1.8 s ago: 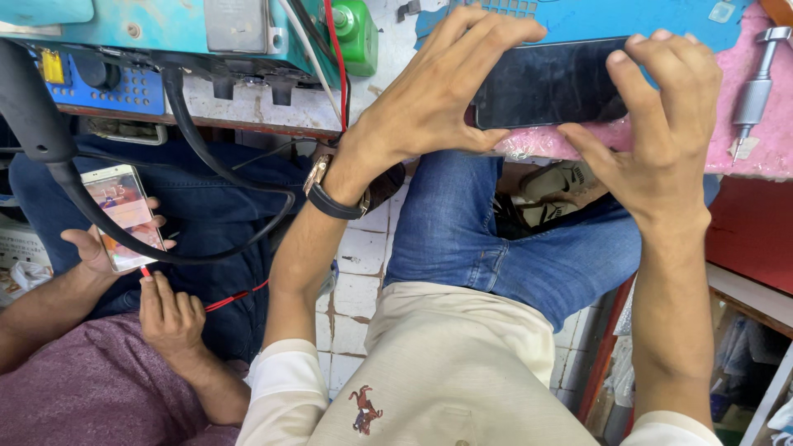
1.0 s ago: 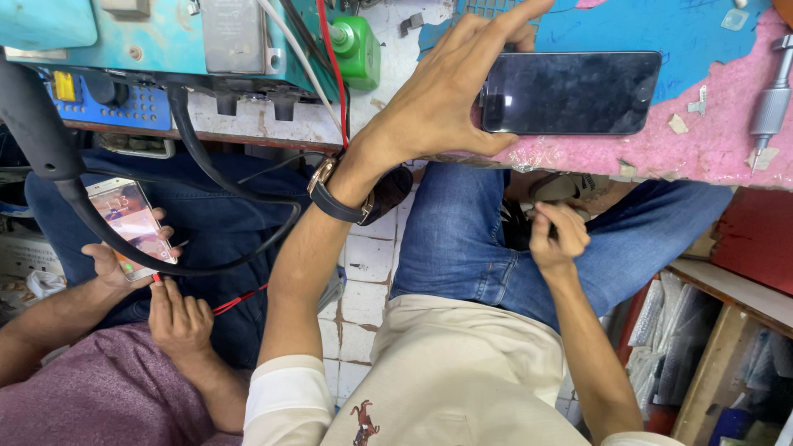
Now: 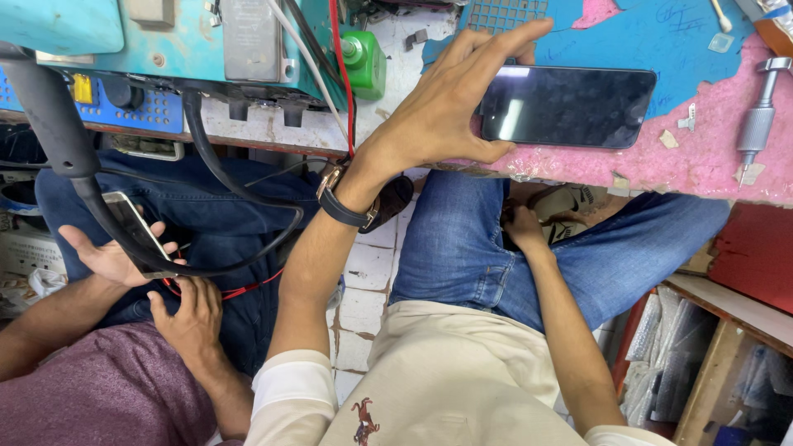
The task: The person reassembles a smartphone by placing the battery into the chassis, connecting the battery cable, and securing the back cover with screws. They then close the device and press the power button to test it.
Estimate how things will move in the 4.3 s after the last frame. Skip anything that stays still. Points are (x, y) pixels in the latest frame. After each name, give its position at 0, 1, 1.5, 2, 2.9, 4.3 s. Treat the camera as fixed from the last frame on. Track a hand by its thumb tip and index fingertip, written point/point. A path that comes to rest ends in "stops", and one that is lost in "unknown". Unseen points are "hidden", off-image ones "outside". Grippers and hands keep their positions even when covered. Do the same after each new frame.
black iPhone: (566, 108) (568, 107) (577, 106) (580, 104) (579, 106) (576, 89)
left hand: (505, 151)/(537, 29) (502, 150)/(550, 54) (514, 151)/(565, 53) (517, 149)/(566, 52) (517, 149)/(566, 59) (513, 126)/(559, 21)

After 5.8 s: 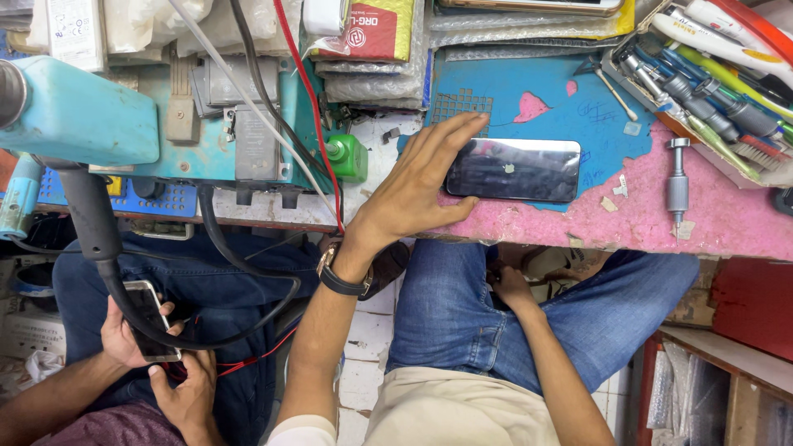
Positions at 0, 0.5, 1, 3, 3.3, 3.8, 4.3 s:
right hand: (490, 277)/(487, 266) (486, 275)/(485, 266) (482, 276)/(484, 272) (790, 241)/outside (792, 235)/outside (792, 230)/outside (792, 236)/outside

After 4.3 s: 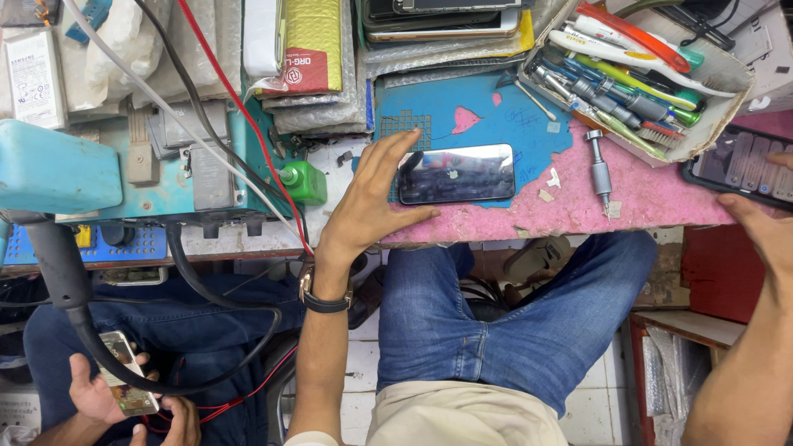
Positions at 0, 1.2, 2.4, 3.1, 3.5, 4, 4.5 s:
left hand: (435, 216)/(417, 132) (435, 214)/(418, 129) (396, 168)/(384, 133) (401, 173)/(396, 146) (412, 179)/(414, 146) (416, 185)/(422, 149) (412, 177)/(420, 149)
right hand: (723, 201)/(772, 171) (702, 240)/(757, 242) (516, 272)/(524, 253) stops

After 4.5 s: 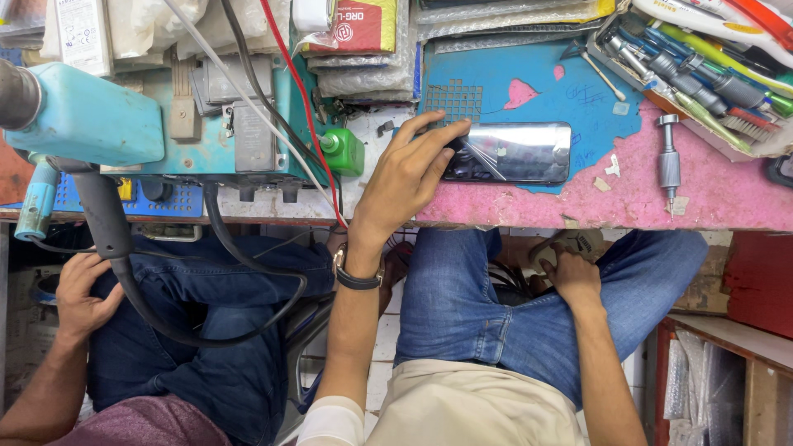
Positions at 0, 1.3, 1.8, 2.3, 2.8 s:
left hand: (452, 154)/(464, 124) (449, 161)/(465, 144) (463, 178)/(459, 165) (458, 164)/(445, 159) (454, 156)/(441, 154)

